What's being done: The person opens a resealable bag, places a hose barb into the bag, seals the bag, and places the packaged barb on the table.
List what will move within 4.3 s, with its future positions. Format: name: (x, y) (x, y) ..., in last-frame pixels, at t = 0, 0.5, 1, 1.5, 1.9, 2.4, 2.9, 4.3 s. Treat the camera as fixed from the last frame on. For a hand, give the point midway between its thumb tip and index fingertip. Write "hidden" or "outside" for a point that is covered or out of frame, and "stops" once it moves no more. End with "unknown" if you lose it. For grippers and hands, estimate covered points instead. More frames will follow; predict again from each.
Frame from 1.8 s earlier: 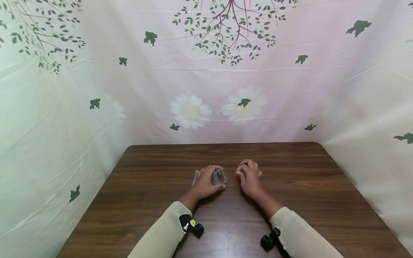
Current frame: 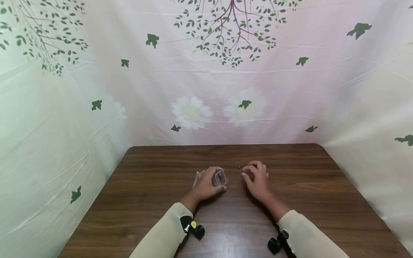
small metal hose barb: (256, 173) (256, 173) (256, 173) (254, 173) (254, 172) (243, 172) (232, 172) hidden
right hand: (246, 174) (259, 174) (260, 175) (260, 177) (259, 174) (247, 174) (235, 174) (248, 174)

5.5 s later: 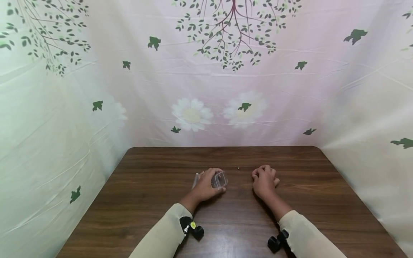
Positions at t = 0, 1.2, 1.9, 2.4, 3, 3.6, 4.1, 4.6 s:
small metal hose barb: (254, 176) (231, 175) (222, 176) hidden hidden hidden hidden hidden
right hand: (257, 177) (235, 178) (227, 180) (234, 173) (245, 170) (259, 173) (261, 175) (261, 175)

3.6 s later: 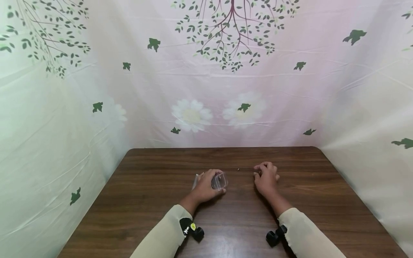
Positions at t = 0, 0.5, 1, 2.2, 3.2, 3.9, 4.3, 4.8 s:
small metal hose barb: hidden hidden (256, 174) (253, 173) (230, 176) hidden hidden hidden
right hand: (259, 173) (261, 175) (261, 176) (258, 174) (232, 179) (233, 176) (243, 173) (260, 171)

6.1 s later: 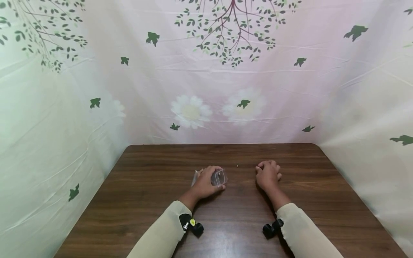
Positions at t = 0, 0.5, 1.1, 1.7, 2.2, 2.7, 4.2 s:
small metal hose barb: (257, 168) (246, 169) (231, 173) hidden hidden hidden hidden
right hand: (262, 168) (250, 169) (234, 176) (232, 175) (238, 171) (239, 167) (238, 173)

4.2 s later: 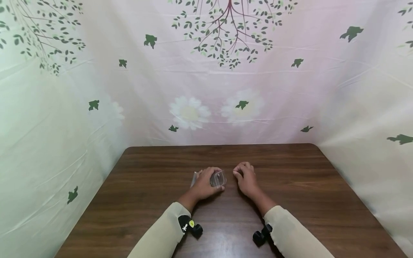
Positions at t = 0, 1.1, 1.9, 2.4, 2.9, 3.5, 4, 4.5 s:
clear resealable plastic bag: (213, 179) (213, 179) (210, 167) (214, 181) (213, 181) (216, 177) (219, 179) (219, 178)
small metal hose barb: (234, 171) (223, 173) hidden hidden hidden hidden hidden hidden
left hand: (226, 180) (225, 180) (220, 165) (224, 167) (222, 165) (212, 163) stops
right hand: (237, 174) (227, 177) (234, 169) (232, 169) (225, 171) (228, 172) (231, 167) (233, 168)

